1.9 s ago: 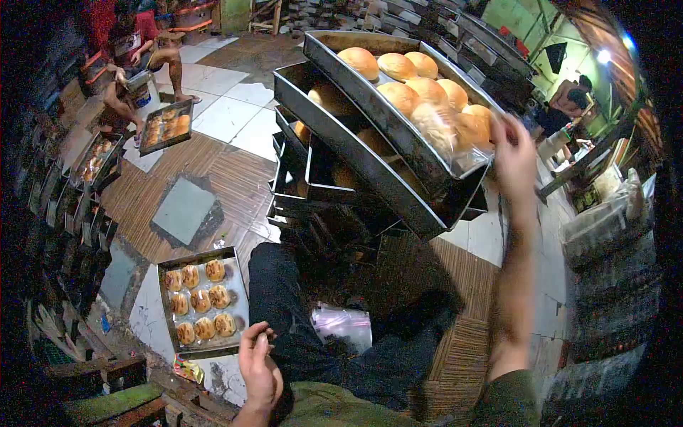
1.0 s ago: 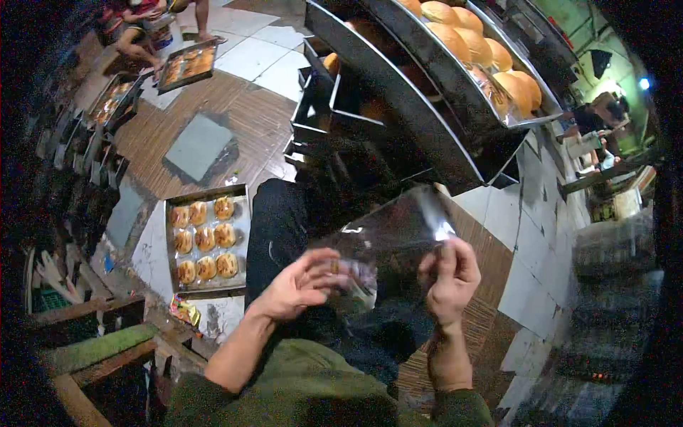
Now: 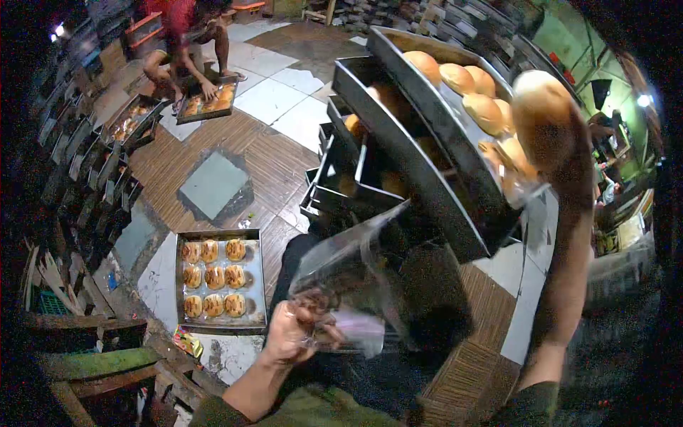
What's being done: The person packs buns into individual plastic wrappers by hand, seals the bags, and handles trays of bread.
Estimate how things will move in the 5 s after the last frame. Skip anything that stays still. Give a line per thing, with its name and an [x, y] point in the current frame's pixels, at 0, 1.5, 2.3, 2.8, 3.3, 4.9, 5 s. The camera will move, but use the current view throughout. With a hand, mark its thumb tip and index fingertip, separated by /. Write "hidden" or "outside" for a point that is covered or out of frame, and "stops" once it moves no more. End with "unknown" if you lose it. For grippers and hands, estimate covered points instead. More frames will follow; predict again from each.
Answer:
round golden bun: [542, 115] [318, 303] [305, 273] [329, 251] [326, 332] [386, 291] [542, 155]
clear plastic wrapper: [344, 280] [334, 312] [328, 283] [333, 263] [327, 323] [389, 287] [544, 156]
left hand: [314, 313]/[323, 307] [324, 329]/[293, 263] [233, 319]/[293, 266] [282, 261]/[334, 240] [286, 374]/[303, 351] [226, 344]/[241, 333] [258, 336]/[272, 325]
right hand: [530, 131]/[538, 95] [299, 346]/[318, 286] [350, 380]/[356, 366] [372, 366]/[371, 354] [330, 322]/[341, 292] [397, 318]/[440, 262] [599, 185]/[595, 135]

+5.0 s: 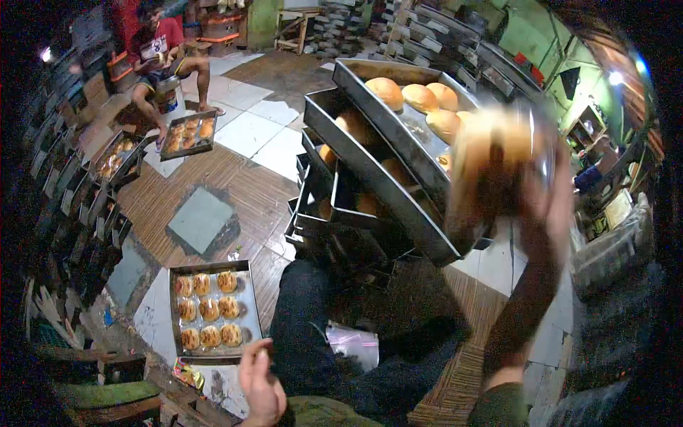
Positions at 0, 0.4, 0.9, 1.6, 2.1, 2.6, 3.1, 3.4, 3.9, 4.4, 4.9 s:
round golden bun: [496, 160] [421, 122] stops
round golden bun: [486, 165] [486, 165] [486, 165] [486, 165] [488, 165] [474, 320] [408, 367] [411, 339] [434, 366] [409, 353] [317, 316]
clear plastic wrapper: [499, 160] [421, 122] stops
clear plastic wrapper: hidden hidden [338, 342] [386, 329] [345, 279] [393, 344] [341, 366] [327, 344] [366, 369] [401, 319] [323, 323]
left hand: [255, 352]/[267, 343] [291, 352]/[291, 345] [328, 324]/[329, 320] [366, 331]/[357, 337] [311, 311]/[321, 314] [362, 359]/[363, 356] [318, 365]/[309, 365] [296, 349]/[292, 346] [341, 372]/[331, 367] [322, 342]/[281, 308] [309, 306]/[314, 286]
right hand: [539, 178]/[535, 133] [348, 351]/[347, 340] [338, 349]/[344, 345] [439, 351]/[437, 349] [478, 149]/[491, 152] [511, 297]/[481, 297] [421, 370]/[419, 342] [428, 333]/[415, 310] [457, 358]/[447, 337] [424, 376]/[428, 350] [316, 382]/[325, 313]

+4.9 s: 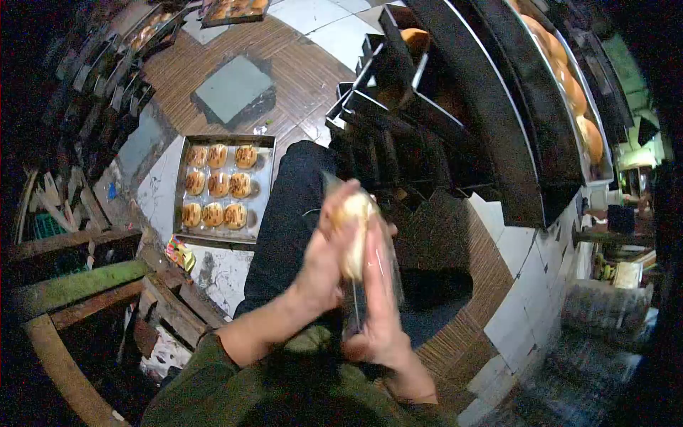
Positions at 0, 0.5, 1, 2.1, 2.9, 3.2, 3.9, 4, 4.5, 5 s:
round golden bun: [353, 232] [353, 202] [369, 204] [346, 178] [349, 180] [334, 170] [323, 301] [316, 309] [316, 287] [640, 140]
clear plastic wrapper: [361, 246] [357, 234] [373, 233] [358, 212] [360, 208] [352, 188] [323, 298] [317, 306] [314, 286] [644, 142]
left hand: [349, 215]/[359, 186] [308, 151]/[353, 151] [327, 161]/[375, 159] [290, 133]/[347, 125] [292, 132]/[351, 126] [273, 154]/[333, 141] [301, 287]/[289, 284] [305, 295]/[301, 290] [283, 282]/[284, 290] [290, 275]/[291, 244]
right hand: [327, 335]/[370, 233] [390, 305]/[397, 284] [433, 385]/[432, 363] [397, 287]/[404, 272] [396, 296]/[402, 279] [432, 328]/[474, 242] [348, 290]/[352, 287] [340, 301]/[345, 299] [343, 304]/[360, 297] [650, 183]/[643, 170]

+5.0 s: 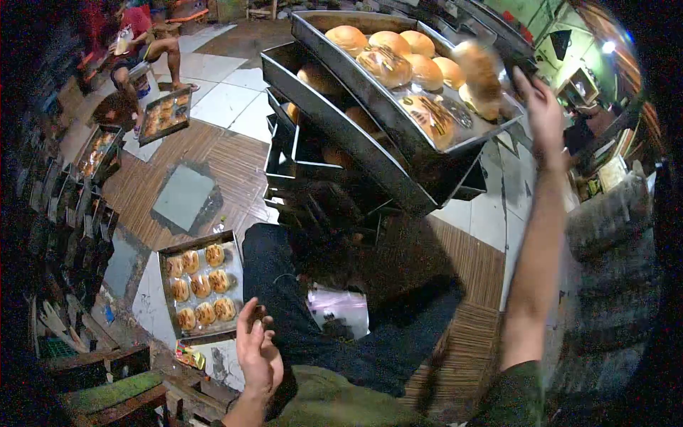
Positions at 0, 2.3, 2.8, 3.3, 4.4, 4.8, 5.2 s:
round golden bun: [479, 70] [450, 100] stops
round golden bun: [482, 104] [472, 265] [336, 312] [297, 274] [276, 258] [281, 226] [301, 310]
clear plastic wrapper: [479, 70] [450, 100] stops
clear plastic wrapper: hidden [366, 302] [336, 266] [311, 254] [302, 278] [296, 245] [302, 300]
left hand: [256, 324]/[252, 304] [335, 321]/[335, 322] [328, 304]/[310, 259] [240, 301]/[257, 257] [198, 248]/[238, 216] [244, 223]/[281, 208] [255, 307]/[257, 299]
right hand: [532, 92]/[523, 87] [496, 239]/[491, 223] [321, 381]/[339, 328] [302, 348]/[306, 272] [326, 333]/[314, 314] [392, 391]/[384, 369] [306, 313]/[313, 283]

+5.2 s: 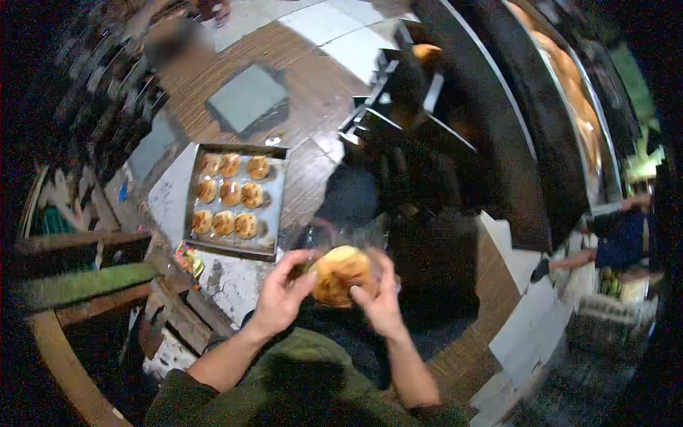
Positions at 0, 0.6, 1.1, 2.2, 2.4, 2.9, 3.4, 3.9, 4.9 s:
round golden bun: [341, 276] [321, 319] [332, 307] [602, 148] stops
round golden bun: [516, 20] [516, 20] [516, 20] [516, 20] [516, 20] [516, 20] outside [518, 9] [480, 328]
clear plastic wrapper: [344, 262] [329, 306] [333, 308] [603, 150] stops
clear plastic wrapper: hidden hidden hidden hidden [366, 284] [453, 279] [378, 114] [382, 165] [404, 339]
left hand: [300, 264]/[305, 252] [325, 299]/[318, 297] [291, 297]/[300, 304] [367, 261]/[366, 257] [359, 259]/[356, 249] [388, 306]/[396, 295] [317, 156]/[322, 162] [285, 201]/[318, 207] [344, 342]/[328, 349]
right hand: [354, 291]/[375, 257] [351, 304]/[356, 309] [333, 331]/[346, 315] [359, 299]/[363, 284] [351, 297]/[356, 285] [524, 298]/[522, 292] outside outside [524, 352]/[522, 313]

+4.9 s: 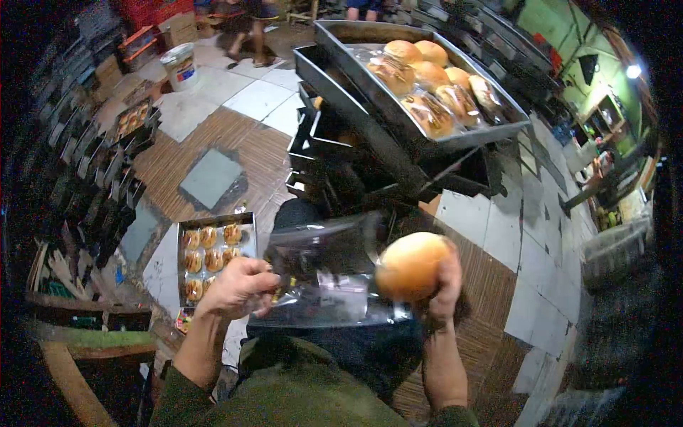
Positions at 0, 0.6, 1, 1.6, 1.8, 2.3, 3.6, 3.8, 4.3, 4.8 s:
round golden bun: [412, 267] [330, 259] [310, 269] [295, 226] [259, 216] [261, 202] [323, 237] [289, 294] [287, 278] [287, 282]
clear plastic wrapper: [326, 272] [278, 249] [300, 236] [289, 220] [258, 218] [270, 226] [303, 226] [282, 280] [279, 268] [278, 263]
left hand: [279, 278]/[271, 288] [262, 258]/[264, 245] [262, 222]/[253, 188] [237, 209]/[266, 187] [220, 195]/[259, 189] [213, 190]/[240, 164] [224, 232]/[258, 222] [254, 278]/[255, 275] [265, 264]/[262, 259] [264, 261]/[258, 255]
right hand: [445, 257]/[437, 235] [321, 255]/[335, 232] [310, 324]/[320, 289] [255, 304]/[274, 226] [271, 243]/[253, 220] [297, 278]/[300, 261] [299, 260]/[317, 192] [300, 281]/[302, 266] [304, 274]/[304, 273] [307, 257]/[305, 263]

